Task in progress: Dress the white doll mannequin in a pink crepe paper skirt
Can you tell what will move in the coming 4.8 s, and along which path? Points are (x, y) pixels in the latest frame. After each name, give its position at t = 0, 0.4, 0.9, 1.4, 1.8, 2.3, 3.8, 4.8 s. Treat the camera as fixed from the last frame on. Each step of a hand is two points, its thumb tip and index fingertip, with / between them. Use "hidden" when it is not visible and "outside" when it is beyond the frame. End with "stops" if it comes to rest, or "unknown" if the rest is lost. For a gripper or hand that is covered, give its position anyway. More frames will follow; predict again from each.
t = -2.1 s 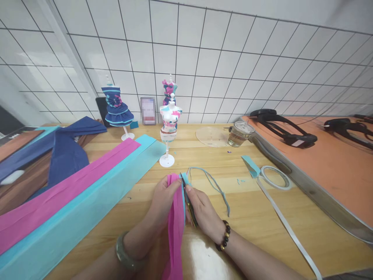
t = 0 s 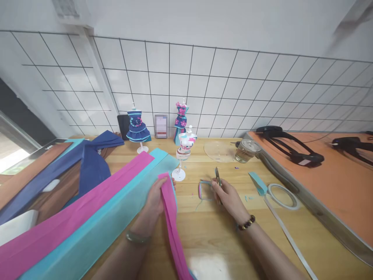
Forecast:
pink and turquoise layered crepe paper strip: (176, 241) (167, 235) (168, 234) (169, 239) (181, 237) (218, 228) (203, 210) (197, 218)
black and green thread snips: (219, 180) (203, 185) (214, 158) (216, 168) stops
thin turquoise paper offcut: (205, 184) (202, 194) (216, 156) (221, 158) stops
left hand: (169, 178)/(170, 179) (154, 173)/(154, 172) (151, 173)/(153, 172) (156, 172)/(159, 171) (159, 177)/(171, 173) (213, 237)/(207, 217) (195, 200)/(193, 205) (198, 216)/(201, 201)
right hand: (212, 182)/(210, 183) (204, 190)/(207, 192) (213, 163)/(215, 158) (175, 194)/(177, 199) (179, 202)/(183, 211) (231, 171)/(231, 168) (238, 176)/(240, 176) (229, 211)/(225, 215)

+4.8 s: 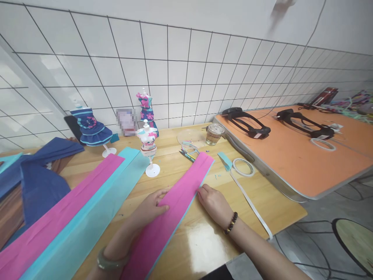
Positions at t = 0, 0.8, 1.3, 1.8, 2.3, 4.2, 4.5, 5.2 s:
pink and turquoise layered crepe paper strip: (173, 208) (174, 209) (175, 208) (175, 208) (175, 207) (174, 214) (172, 211) (189, 192)
left hand: (171, 207)/(175, 192) (169, 208)/(175, 193) (170, 208)/(174, 193) (171, 208)/(175, 193) (171, 207)/(176, 195) (173, 217)/(180, 193) (171, 214)/(177, 193) (161, 198)/(161, 181)
right hand: (201, 193)/(199, 197) (200, 193)/(199, 196) (215, 189)/(216, 197) (223, 185)/(219, 179) (218, 183)/(212, 179) (180, 181)/(174, 176) (167, 190)/(175, 193) (211, 169)/(221, 174)

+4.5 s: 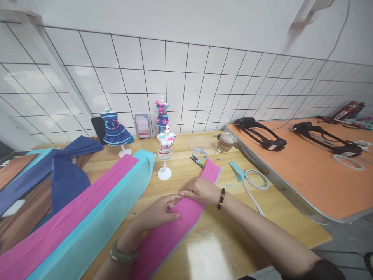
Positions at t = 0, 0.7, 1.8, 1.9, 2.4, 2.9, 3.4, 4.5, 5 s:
pink and turquoise layered crepe paper strip: (184, 215) (202, 197) (200, 188) (202, 189) (214, 203) (214, 204) (213, 203) (214, 197) (214, 199)
left hand: (183, 217)/(188, 197) (173, 200)/(173, 183) (160, 180)/(152, 169) (160, 180)/(152, 169) (167, 185)/(160, 171) (166, 184)/(158, 170) unknown
right hand: (180, 193)/(187, 197) (225, 176)/(235, 182) (247, 189)/(248, 193) (252, 190)/(255, 194) (261, 201)/(264, 203) (258, 196)/(264, 206) (268, 200)/(264, 200) (274, 191)/(271, 186) (276, 190)/(272, 186)

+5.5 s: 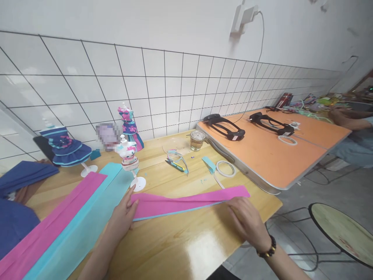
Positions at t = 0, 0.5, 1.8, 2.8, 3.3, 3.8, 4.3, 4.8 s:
pink and turquoise layered crepe paper strip: (191, 202) (190, 203) (187, 198) (185, 200) (184, 201) (188, 195) (186, 203) (186, 203)
left hand: (138, 198)/(134, 185) (138, 198)/(133, 186) (138, 200)/(132, 186) (162, 213)/(166, 202) (163, 216)/(168, 203) (147, 204)/(149, 203) (136, 185)/(128, 179) (136, 173)/(135, 175)
right hand: (230, 210)/(225, 206) (202, 215)/(198, 206) (210, 222)/(202, 216) (225, 222)/(215, 222) (201, 216)/(198, 199) (198, 219)/(195, 199) (201, 218)/(198, 199) (201, 214)/(200, 199)

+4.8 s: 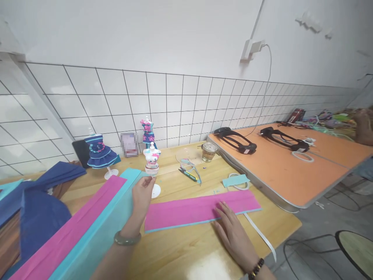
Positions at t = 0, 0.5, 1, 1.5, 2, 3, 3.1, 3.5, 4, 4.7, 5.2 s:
black and green thread snips: (188, 174) (188, 174) (188, 174) (188, 174) (185, 172) (181, 192) (182, 190) (185, 188) (185, 189) (183, 189) (182, 189)
white doll mannequin on a stand: (152, 169) (158, 163) (165, 165) (142, 157) (143, 156) (163, 166) (165, 167) (171, 169) stops
left hand: (156, 179)/(155, 180) (166, 180)/(166, 179) (172, 186)/(175, 184) (149, 173)/(152, 172) (147, 172)/(151, 173) (167, 180)/(169, 178) (170, 182)/(172, 180) (175, 184)/(176, 183) (175, 186)/(176, 182) (175, 186)/(178, 189) (176, 186)/(179, 181)
right hand: (216, 225)/(214, 210) (218, 223)/(217, 211) (219, 222)/(217, 212) (212, 211)/(208, 201) (186, 179)/(187, 173) (180, 193)/(183, 200) (178, 194)/(183, 200) (182, 193)/(185, 198) (181, 193)/(185, 198) (179, 192)/(182, 195) (177, 191)/(180, 196)

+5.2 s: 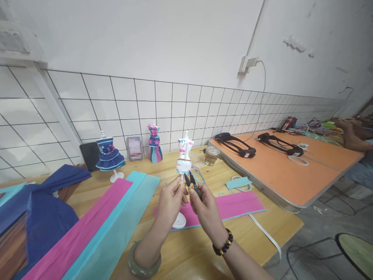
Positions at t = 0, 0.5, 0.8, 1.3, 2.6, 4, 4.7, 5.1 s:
black and green thread snips: (194, 186) (206, 185) (195, 187) (193, 185) (191, 180) (187, 188) stops
white doll mannequin on a stand: (184, 166) (172, 162) (179, 163) (182, 163) (163, 159) (183, 165) stops
left hand: (188, 183)/(190, 179) (178, 178)/(180, 178) (184, 180)/(184, 177) (184, 181)/(186, 177) (170, 173)/(172, 174) (183, 182)/(186, 179) (182, 183)/(187, 179) (180, 182)/(183, 177)
right hand: (190, 188)/(193, 192) (200, 187)/(201, 189) (193, 192)/(193, 193) (190, 190)/(190, 190) (193, 188)/(189, 185) (191, 174)/(187, 176) stops

